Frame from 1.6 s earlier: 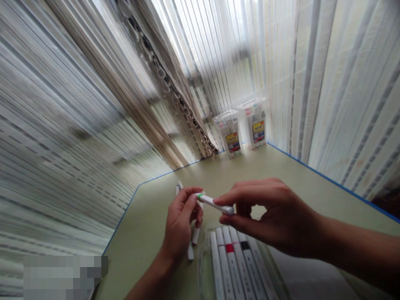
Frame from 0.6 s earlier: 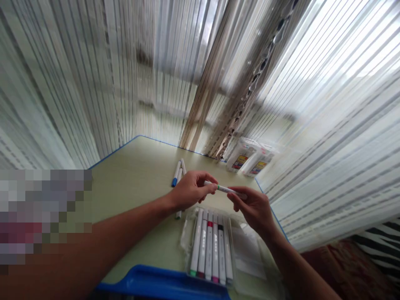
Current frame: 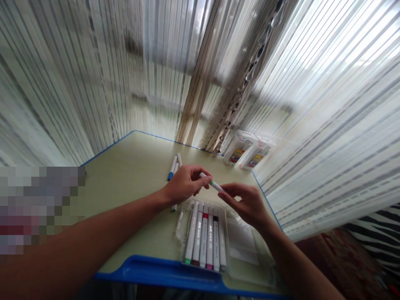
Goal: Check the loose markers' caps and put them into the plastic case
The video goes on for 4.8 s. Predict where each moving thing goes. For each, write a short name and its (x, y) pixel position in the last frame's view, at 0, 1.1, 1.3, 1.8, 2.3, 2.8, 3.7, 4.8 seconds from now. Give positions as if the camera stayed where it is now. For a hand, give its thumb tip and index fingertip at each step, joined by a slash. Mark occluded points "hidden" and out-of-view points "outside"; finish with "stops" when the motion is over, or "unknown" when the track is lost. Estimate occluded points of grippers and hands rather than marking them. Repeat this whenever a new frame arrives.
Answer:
white marker with green band: (217, 187) (250, 218) (240, 225) (233, 237) (234, 238) (237, 243) (231, 235) (229, 235)
left hand: (213, 178)/(212, 181) (249, 266)/(255, 254) outside/(260, 292) (242, 295)/(251, 284) (238, 288)/(246, 278) (237, 289)/(246, 282) (235, 275)/(243, 270) (182, 177)/(184, 180)
right hand: (219, 194)/(218, 192) (247, 214)/(243, 187) (235, 223)/(235, 195) (226, 222)/(226, 206) (230, 230)/(225, 209) (234, 235)/(232, 216) (229, 228)/(226, 208) (202, 182)/(199, 174)

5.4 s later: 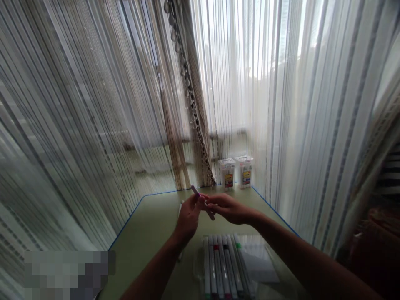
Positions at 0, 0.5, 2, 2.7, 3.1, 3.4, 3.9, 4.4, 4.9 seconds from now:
white marker with purple band: (203, 203) (213, 211) (213, 210) (213, 205) stops
left hand: (205, 197)/(208, 198) (215, 218)/(217, 221) (211, 217)/(209, 201) (197, 205)/(199, 203) (201, 207)/(201, 205) (202, 208)/(204, 208) (199, 211)/(207, 203) (200, 212)/(207, 206) (203, 216)/(208, 205)
right hand: (206, 206)/(209, 215) (216, 204)/(213, 208) (214, 216)/(214, 222) (216, 210)/(216, 208) (217, 209)/(216, 206) (217, 209)/(216, 206) (220, 202)/(220, 202) stops

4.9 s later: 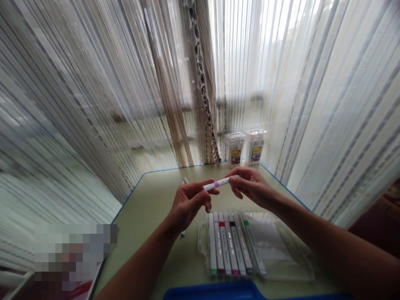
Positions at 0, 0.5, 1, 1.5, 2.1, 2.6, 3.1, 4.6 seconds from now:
white marker with purple band: (221, 182) (220, 183) (222, 182) (222, 185) (221, 187) (223, 185) (224, 186) (223, 194)
left hand: (209, 194)/(214, 181) (204, 185)/(212, 183) (209, 187)/(215, 184) (214, 191)/(214, 190) (215, 192)/(214, 194) (211, 189)/(217, 188) (210, 198)/(217, 187) (222, 199)/(219, 197)
right hand: (230, 179)/(227, 180) (228, 180)/(226, 181) (230, 180)/(228, 179) (227, 186)/(226, 184) (226, 187)/(225, 185) (229, 183)/(228, 181) (231, 183)/(230, 182) (221, 198)/(227, 195)

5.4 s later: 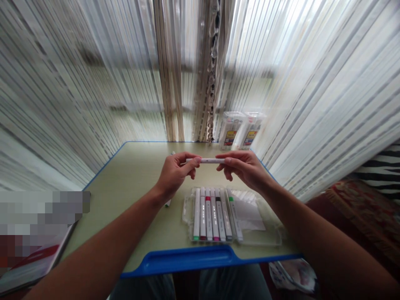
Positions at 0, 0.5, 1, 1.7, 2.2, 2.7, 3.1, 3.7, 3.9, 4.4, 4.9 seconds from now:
white marker with purple band: (208, 161) (210, 157) (211, 164) (213, 166) (209, 159) (209, 160) (211, 162) (214, 161) (214, 160) (219, 158) (218, 160)
left hand: (203, 160)/(201, 160) (196, 154)/(200, 157) (208, 167)/(205, 163) (210, 169)/(211, 167) (194, 152)/(202, 155) (202, 158)/(203, 161) (206, 163)/(206, 163) (208, 168)/(205, 166) (206, 163)/(206, 165) stops
right hand: (225, 161)/(216, 158) (228, 155)/(219, 155) (218, 165)/(216, 163) (216, 169)/(214, 166) (227, 154)/(217, 155) (224, 154)/(217, 159) (220, 160)/(218, 164) (222, 157)/(221, 162) (223, 157)/(221, 161) (226, 151)/(225, 158) (221, 162)/(222, 160)

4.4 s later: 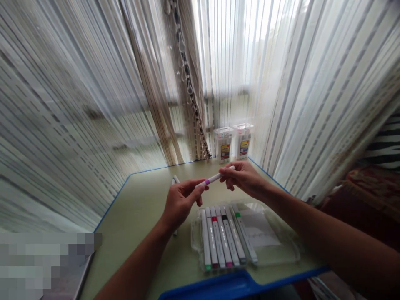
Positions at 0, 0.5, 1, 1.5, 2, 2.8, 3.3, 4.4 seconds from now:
white marker with purple band: (215, 177) (215, 179) (212, 188) (214, 189) (211, 185) (203, 179) (208, 179) (212, 192)
left hand: (206, 187)/(207, 181) (205, 186)/(206, 183) (211, 192)/(209, 192) (210, 192)/(213, 190) (208, 188)/(208, 186) (196, 177)/(197, 180) (195, 178)/(201, 179) (214, 197)/(214, 194)
right hand: (220, 170)/(222, 175) (218, 181)/(219, 178) (212, 194)/(215, 190) (211, 193)/(215, 191) (214, 187)/(212, 185) (222, 174)/(214, 173) (219, 175)/(215, 176) (212, 195)/(217, 195)

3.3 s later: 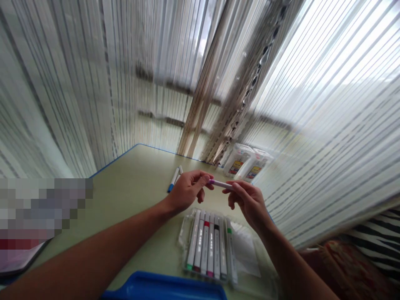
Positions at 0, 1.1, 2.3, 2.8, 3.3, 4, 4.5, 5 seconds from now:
white marker with purple band: (221, 184) (219, 197) (222, 186) (221, 197) (225, 192) stops
left hand: (211, 177)/(213, 180) (221, 203)/(220, 200) (216, 187)/(212, 185) (223, 202)/(214, 198) (218, 193)/(217, 191) (218, 197)/(216, 196) stops
right hand: (233, 185)/(227, 184) (220, 200)/(220, 202) (233, 186)/(229, 187) (222, 200)/(218, 200) (229, 191)/(225, 193) (227, 193)/(224, 196) stops

